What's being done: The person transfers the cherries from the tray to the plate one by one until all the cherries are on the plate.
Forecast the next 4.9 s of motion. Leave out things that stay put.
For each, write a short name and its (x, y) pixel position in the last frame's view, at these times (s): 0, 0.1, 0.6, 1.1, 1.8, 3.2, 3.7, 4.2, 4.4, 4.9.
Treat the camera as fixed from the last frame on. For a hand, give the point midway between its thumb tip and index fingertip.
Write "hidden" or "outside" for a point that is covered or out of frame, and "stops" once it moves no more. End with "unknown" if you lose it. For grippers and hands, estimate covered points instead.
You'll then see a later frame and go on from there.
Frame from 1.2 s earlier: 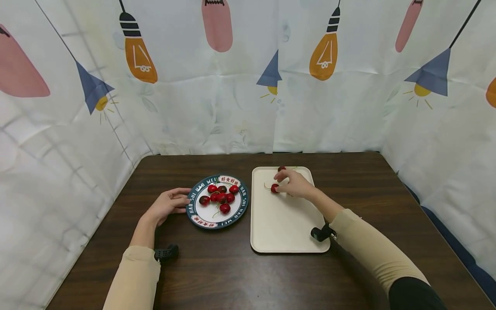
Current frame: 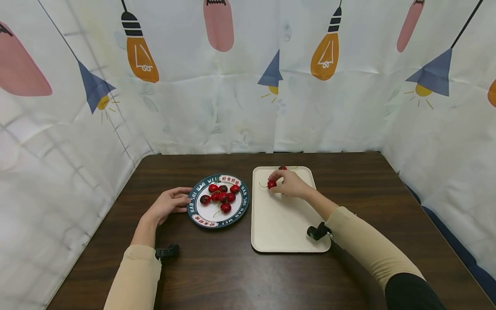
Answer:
red cherry with stem: (271, 184) (270, 183) (259, 183) (240, 185) (226, 195) (224, 199) stops
right hand: (262, 187) (261, 186) (249, 186) (230, 188) (215, 198) (240, 188) (259, 179) (272, 170) stops

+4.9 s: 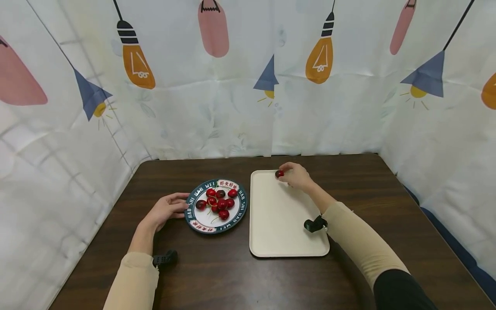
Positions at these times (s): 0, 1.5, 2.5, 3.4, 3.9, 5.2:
dark red cherry: (279, 174) (266, 177) (231, 194) (218, 207) stops
right hand: (272, 174) (257, 179) (221, 196) (212, 207) (214, 202) (264, 193)

